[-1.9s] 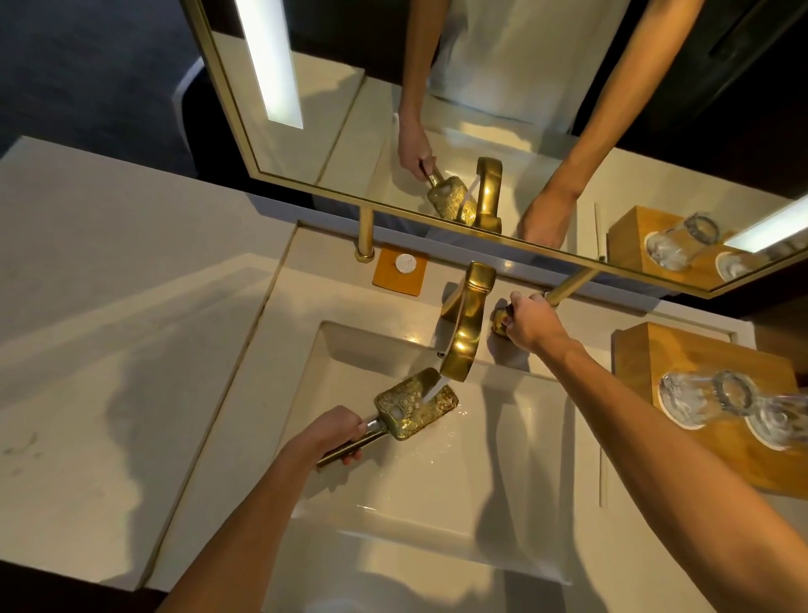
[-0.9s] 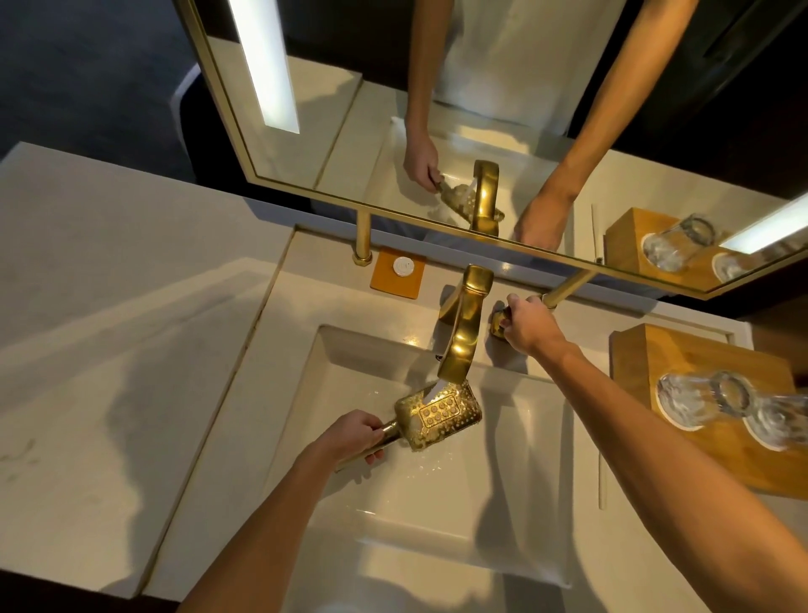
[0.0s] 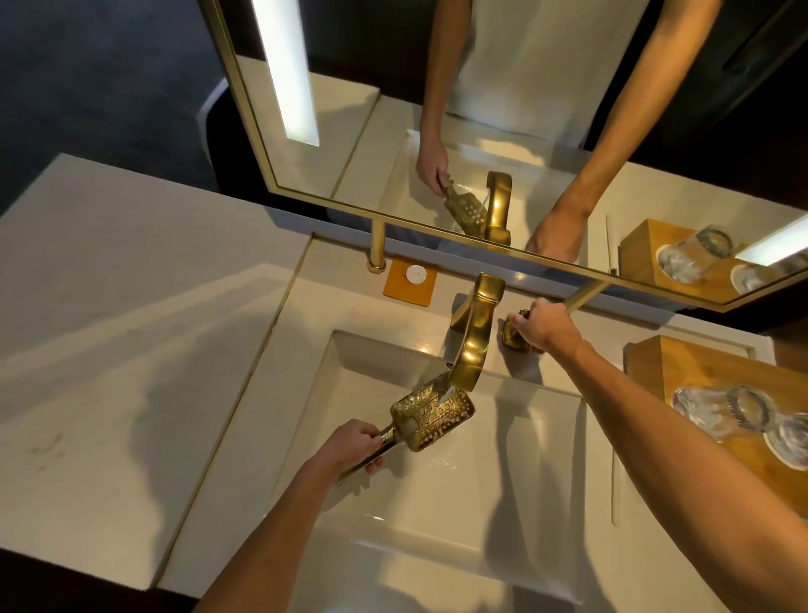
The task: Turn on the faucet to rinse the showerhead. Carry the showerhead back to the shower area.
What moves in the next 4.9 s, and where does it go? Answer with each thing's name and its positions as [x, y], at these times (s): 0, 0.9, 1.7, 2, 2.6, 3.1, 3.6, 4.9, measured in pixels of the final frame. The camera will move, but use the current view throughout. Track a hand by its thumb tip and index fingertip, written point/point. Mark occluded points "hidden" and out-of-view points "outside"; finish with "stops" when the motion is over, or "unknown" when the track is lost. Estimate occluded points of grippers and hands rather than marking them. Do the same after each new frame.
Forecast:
gold rectangular handheld showerhead: [423, 417] [406, 435] [475, 511] outside outside hidden hidden hidden
left hand: [375, 442]/[384, 454] [377, 490]/[392, 499] [428, 568]/[439, 590] outside outside unknown
right hand: [511, 312]/[528, 321] [539, 445]/[538, 449] outside outside outside unknown

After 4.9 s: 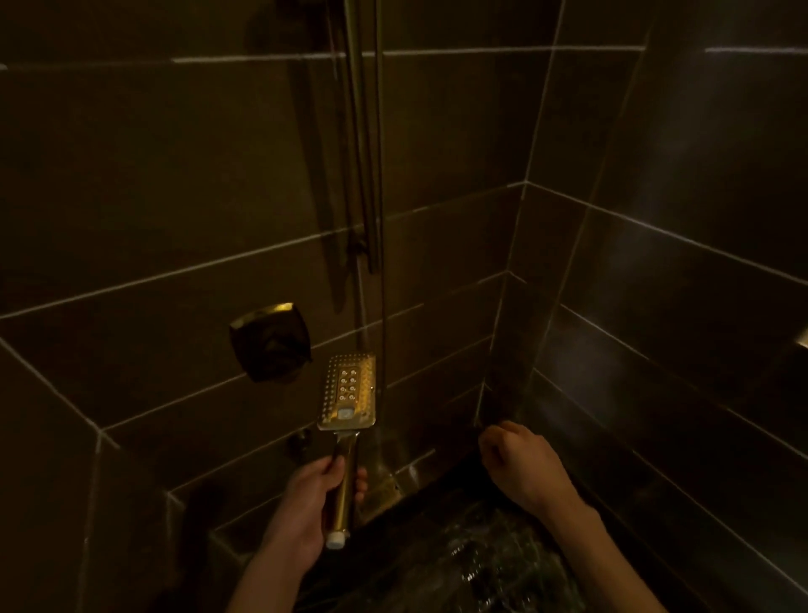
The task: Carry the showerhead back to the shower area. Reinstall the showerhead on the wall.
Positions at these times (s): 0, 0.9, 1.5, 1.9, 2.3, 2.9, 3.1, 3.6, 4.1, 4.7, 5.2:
gold rectangular handheld showerhead: [347, 406] [270, 143] [264, 16] outside outside outside outside [260, 67] [294, 140] [261, 182] [283, 197]
flexible metal shower hose: [383, 303] [383, 303] [352, 189] [364, 195] [368, 193] [385, 143] [391, 163] [383, 330] [378, 387] [378, 394] [382, 403]
left hand: [343, 466]/[357, 464] [284, 197]/[290, 191] [287, 90]/[286, 79] [278, 61]/[278, 47] [270, 56]/[268, 40] [251, 62]/[250, 49] [259, 71]/[257, 55] [299, 142]/[297, 128] [335, 203]/[329, 187] [336, 209]/[336, 208] [349, 229]/[343, 228]
right hand: [484, 449]/[479, 451] [394, 121]/[390, 114] [384, 19]/[371, 32] [392, 24]/[378, 18] [393, 6]/[380, 2] outside outside [392, 194]/[379, 206] [371, 275]/[368, 288] [373, 285]/[369, 303] [380, 295]/[378, 314]

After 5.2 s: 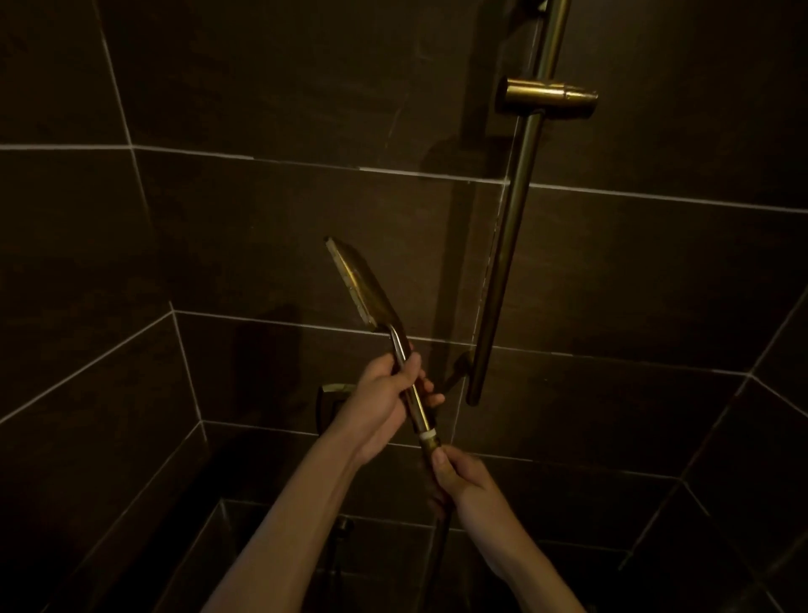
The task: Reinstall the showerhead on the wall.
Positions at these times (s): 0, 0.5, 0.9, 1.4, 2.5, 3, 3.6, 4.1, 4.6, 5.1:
gold rectangular handheld showerhead: [374, 305] [393, 305] [383, 311] [371, 322] [326, 342] [351, 350] [373, 335] [382, 330] [360, 334] [380, 334]
flexible metal shower hose: [437, 550] [435, 558] [431, 554] [438, 550] [432, 560] [429, 562] [414, 580] [410, 585] [415, 583] [418, 574]
left hand: [423, 362]/[427, 354] [395, 369]/[415, 354] [418, 380]/[410, 367] [420, 402]/[420, 369] [397, 385]/[380, 355] [386, 395]/[390, 373] [396, 384]/[377, 370] [389, 385]/[400, 375] [389, 370]/[406, 378] [391, 389]/[403, 376]
right hand: [429, 452]/[417, 474] [430, 455]/[411, 476] [416, 460]/[400, 479] [434, 453]/[420, 473] [425, 455]/[408, 479] [428, 459]/[413, 488] [405, 478]/[388, 507] [412, 477]/[389, 506] [417, 472]/[397, 501] [426, 467]/[406, 495]

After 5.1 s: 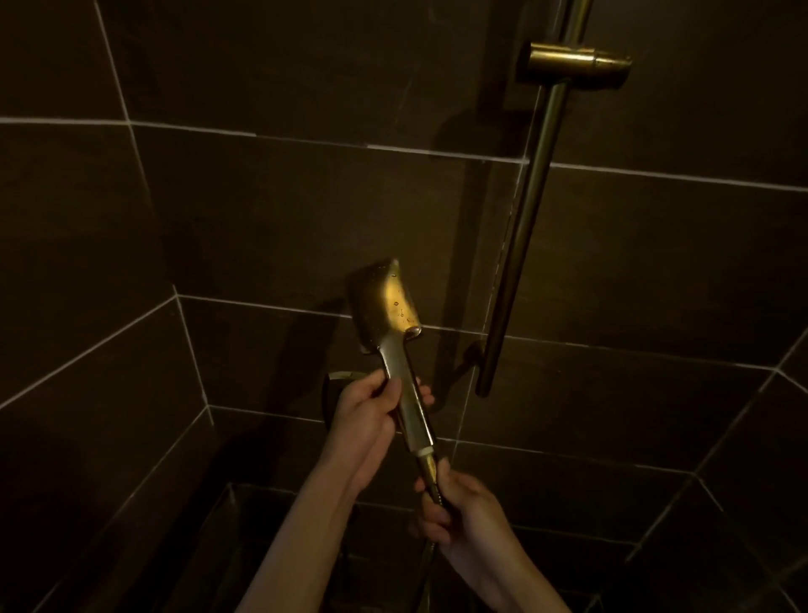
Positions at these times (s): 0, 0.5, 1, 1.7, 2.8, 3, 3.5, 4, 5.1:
gold rectangular handheld showerhead: [388, 322] [393, 321] [369, 323] [408, 333] [371, 336] [364, 339] [398, 331] [412, 335] [392, 348]
flexible metal shower hose: [425, 573] [419, 580] [424, 580] [417, 587] [423, 589] [427, 585] [432, 582] [434, 591] [439, 603]
left hand: [398, 379]/[412, 367] [416, 387]/[415, 381] [393, 364]/[413, 368] [400, 396]/[419, 386] [429, 399]/[423, 386] [432, 409]/[424, 392] [413, 404]/[424, 384] [433, 411]/[426, 389] [414, 418]/[423, 406]
right hand: [434, 462]/[413, 490] [423, 469]/[402, 497] [433, 466]/[412, 492] [423, 476]/[401, 502] [424, 478]/[405, 507] [435, 478]/[416, 503] [441, 473]/[423, 496] [440, 482]/[424, 505] [447, 487]/[429, 511]

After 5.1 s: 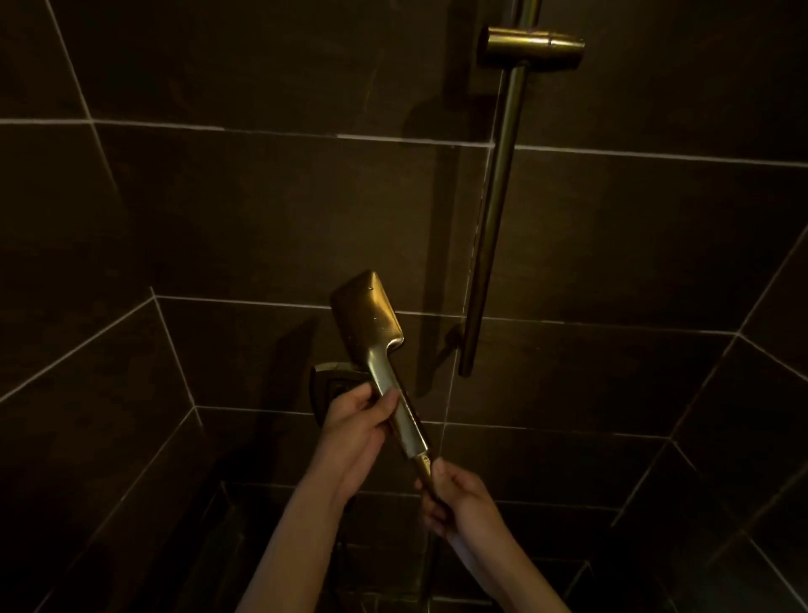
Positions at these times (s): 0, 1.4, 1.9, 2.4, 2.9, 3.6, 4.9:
gold rectangular handheld showerhead: [372, 332] [361, 325] [354, 354] [370, 366] [384, 373] [450, 440] [519, 464]
flexible metal shower hose: [429, 569] [421, 565] [434, 557] [445, 564] [434, 587] outside outside
left hand: [396, 397]/[405, 386] [398, 403]/[418, 390] [397, 383]/[405, 390] [407, 403]/[419, 403] [416, 430]/[425, 427] [452, 530]/[453, 516] [377, 434]/[365, 426]
right hand: [431, 460]/[415, 484] [412, 482]/[394, 488] [406, 482]/[404, 466] [425, 486]/[413, 483] [420, 501]/[406, 509] [458, 464]/[433, 490] [529, 490]/[504, 492]

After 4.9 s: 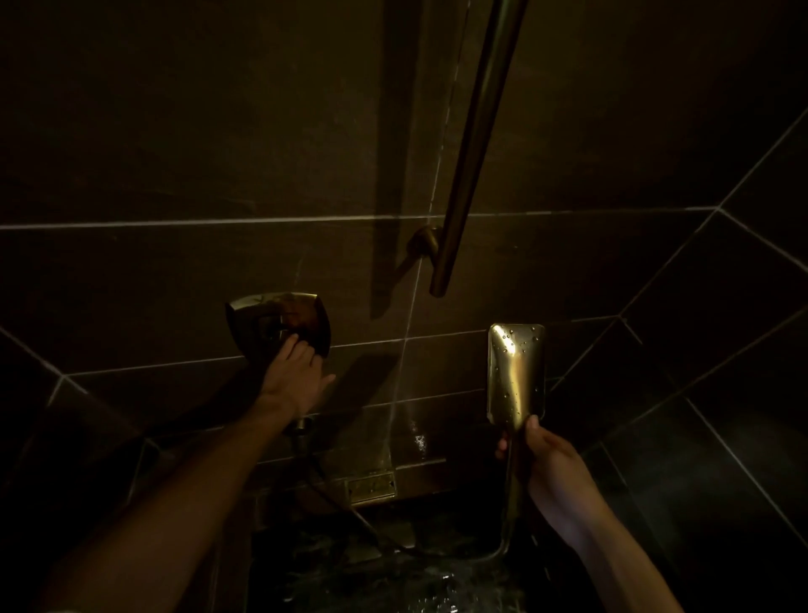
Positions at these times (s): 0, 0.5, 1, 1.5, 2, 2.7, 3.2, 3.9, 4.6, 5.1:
gold rectangular handheld showerhead: [516, 394] [534, 404] [526, 412] [515, 419] [516, 418] [513, 422] [514, 420] [513, 417] [516, 415] [520, 404]
left hand: [333, 371]/[314, 362] [332, 369]/[314, 361] [325, 379]/[315, 363] [301, 385]/[290, 346] [307, 376]/[289, 338] [313, 376]/[291, 338] [314, 348]/[299, 343] [290, 356]/[295, 350] [291, 356]/[295, 349] [297, 361]/[298, 351]
right hand: [530, 422]/[502, 428] [546, 433]/[517, 429] [536, 439]/[509, 436] [519, 446]/[495, 442] [519, 446]/[498, 444] [520, 448]/[496, 449] [522, 448]/[495, 447] [519, 445]/[494, 444] [523, 444]/[500, 442] [524, 430]/[500, 434]

